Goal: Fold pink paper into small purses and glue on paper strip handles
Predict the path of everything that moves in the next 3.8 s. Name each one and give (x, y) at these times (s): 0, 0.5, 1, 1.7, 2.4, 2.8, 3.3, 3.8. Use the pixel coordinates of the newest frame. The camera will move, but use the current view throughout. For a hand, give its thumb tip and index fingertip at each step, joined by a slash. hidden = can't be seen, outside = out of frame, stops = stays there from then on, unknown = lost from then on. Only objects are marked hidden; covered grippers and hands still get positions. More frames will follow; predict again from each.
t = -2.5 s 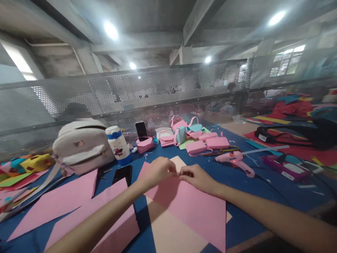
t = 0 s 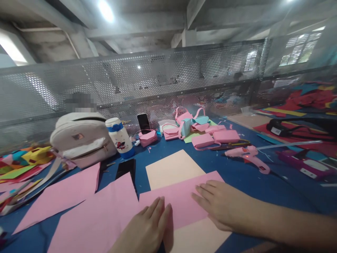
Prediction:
pink paper sheet: (182, 204) (183, 203) (180, 195) (182, 208) (184, 176) (177, 176) (173, 173) (186, 199)
left hand: (156, 222)/(170, 206) (152, 231)/(168, 206) (148, 215)/(162, 209) (151, 196)/(159, 199) (143, 164)/(132, 171) (142, 158)/(139, 159) (154, 177)/(154, 160) (161, 186)/(171, 167)
right hand: (204, 214)/(189, 194) (216, 203)/(199, 192) (207, 204)/(204, 204) (198, 184)/(203, 190) (206, 155)/(215, 159) (205, 164)/(215, 169) (202, 206)/(209, 216) (202, 195)/(181, 176)

